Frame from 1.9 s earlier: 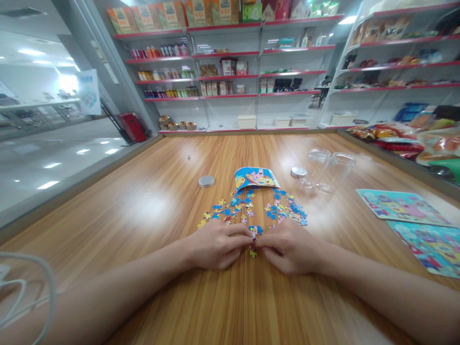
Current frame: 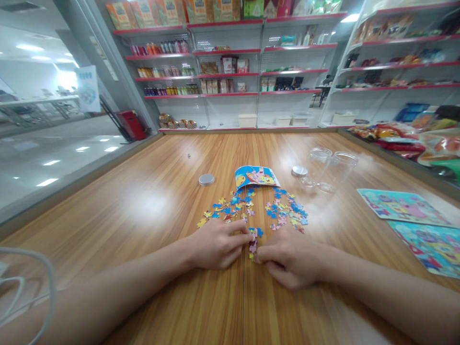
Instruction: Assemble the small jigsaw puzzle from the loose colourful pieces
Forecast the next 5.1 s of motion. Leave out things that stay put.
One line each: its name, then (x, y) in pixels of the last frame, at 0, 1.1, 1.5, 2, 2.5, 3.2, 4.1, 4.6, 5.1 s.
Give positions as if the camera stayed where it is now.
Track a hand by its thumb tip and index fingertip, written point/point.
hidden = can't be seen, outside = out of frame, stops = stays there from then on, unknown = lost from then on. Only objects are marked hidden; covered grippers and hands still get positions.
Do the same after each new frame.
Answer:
right hand: (273, 264)/(266, 269) (271, 236)/(266, 240) (270, 237)/(265, 241) (268, 241)/(264, 246) (260, 247)/(261, 246) (260, 255)/(260, 246) (260, 255)/(263, 245) (261, 254)/(259, 244) (262, 254)/(259, 247)

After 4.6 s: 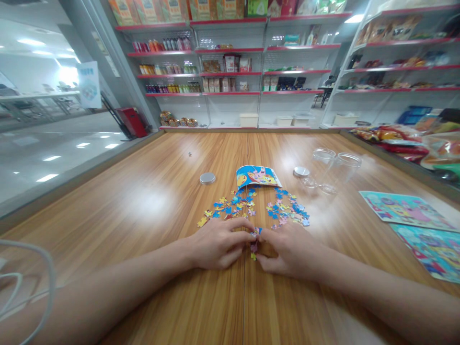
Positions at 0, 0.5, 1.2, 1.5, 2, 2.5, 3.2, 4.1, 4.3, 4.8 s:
pink jigsaw piece: hidden hidden (276, 227) hidden hidden hidden (272, 225) (261, 231) stops
left hand: (240, 246)/(257, 243) (241, 250)/(255, 251) (240, 249)/(254, 250) (234, 227)/(247, 220) (234, 225)/(243, 219) (239, 250)/(254, 254) (238, 242)/(252, 247) (238, 248)/(259, 245) stops
right hand: (262, 254)/(260, 244) (262, 254)/(259, 247) (264, 254)/(259, 252) (266, 236)/(263, 239) (264, 243)/(257, 252) (264, 234)/(253, 227) (268, 226)/(275, 228) (267, 235)/(265, 232) (267, 235)/(265, 230) (268, 235)/(266, 234)

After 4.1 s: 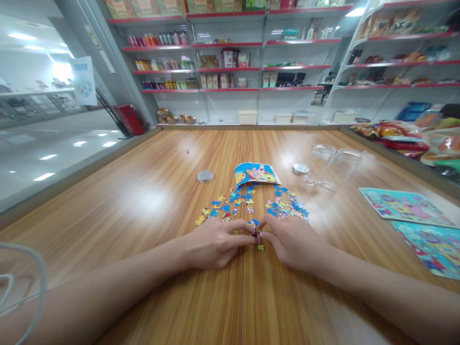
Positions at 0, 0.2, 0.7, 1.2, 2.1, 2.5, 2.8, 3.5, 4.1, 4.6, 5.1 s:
partly assembled jigsaw section: (257, 236) (257, 236) (256, 237) (255, 239) (253, 240) stops
left hand: (236, 246)/(258, 243) (236, 246)/(258, 244) (237, 246)/(258, 246) (236, 247)/(256, 248) (237, 247)/(254, 250) (237, 249)/(254, 251) (237, 249)/(256, 252) (237, 248)/(252, 252) (237, 248)/(254, 254) (235, 247)/(251, 251) (262, 318)/(248, 325)
right hand: (266, 233)/(264, 230) (266, 233)/(264, 227) (267, 233)/(265, 232) (266, 229)/(265, 235) (264, 231)/(265, 232) (266, 225)/(275, 234) (266, 226)/(273, 235) (263, 229)/(258, 228) (267, 225)/(263, 231) (274, 228)/(265, 230) (249, 326)/(276, 320)

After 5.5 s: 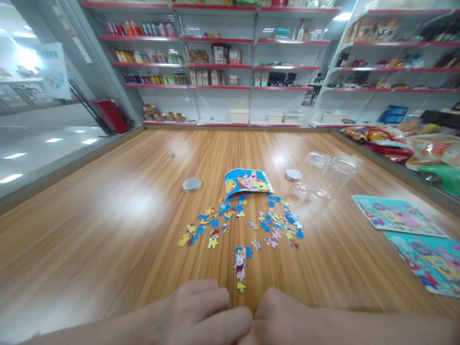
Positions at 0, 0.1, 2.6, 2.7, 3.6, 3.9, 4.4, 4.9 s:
red and yellow jigsaw piece: (295, 245) (295, 245) (295, 245) (295, 245) (295, 244) (286, 249) (248, 285) (255, 283)
left hand: outside/(237, 333) (237, 338)/(232, 337) outside outside (219, 288)/(230, 315) (231, 262)/(246, 261) (238, 271)/(250, 271) (239, 275)/(244, 277)

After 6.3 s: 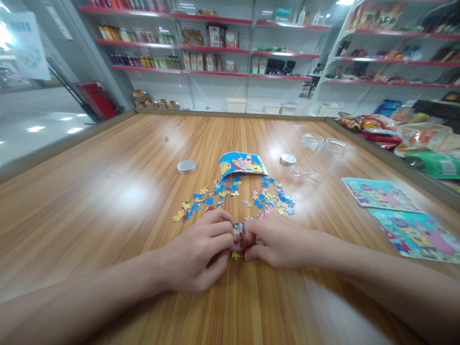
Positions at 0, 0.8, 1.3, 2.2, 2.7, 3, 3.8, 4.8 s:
left hand: (227, 252)/(235, 259) (229, 250)/(236, 259) (229, 252)/(237, 259) (227, 255)/(236, 261) (223, 258)/(236, 265) (221, 260)/(234, 267) stops
right hand: (249, 256)/(252, 253) (248, 258)/(252, 253) (248, 257)/(254, 254) (253, 261)/(247, 249) (259, 256)/(260, 264) (257, 257)/(260, 264) (265, 257)/(276, 264) (250, 232)/(249, 234)

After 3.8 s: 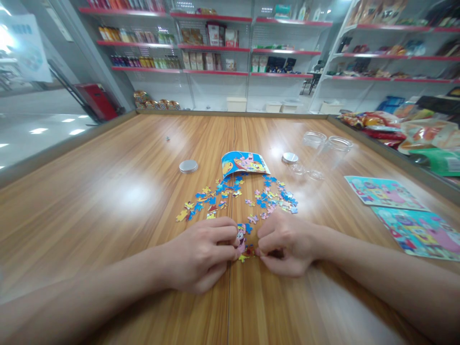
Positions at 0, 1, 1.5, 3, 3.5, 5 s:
left hand: (228, 258)/(238, 266) (227, 260)/(236, 267) (226, 257)/(236, 264) (229, 258)/(236, 267) (230, 258)/(241, 265) (228, 248)/(246, 252)
right hand: (268, 256)/(280, 263) (253, 232)/(252, 234) (252, 234)/(249, 233) (247, 260)/(254, 238) (264, 201)/(270, 198) (258, 202)/(257, 195)

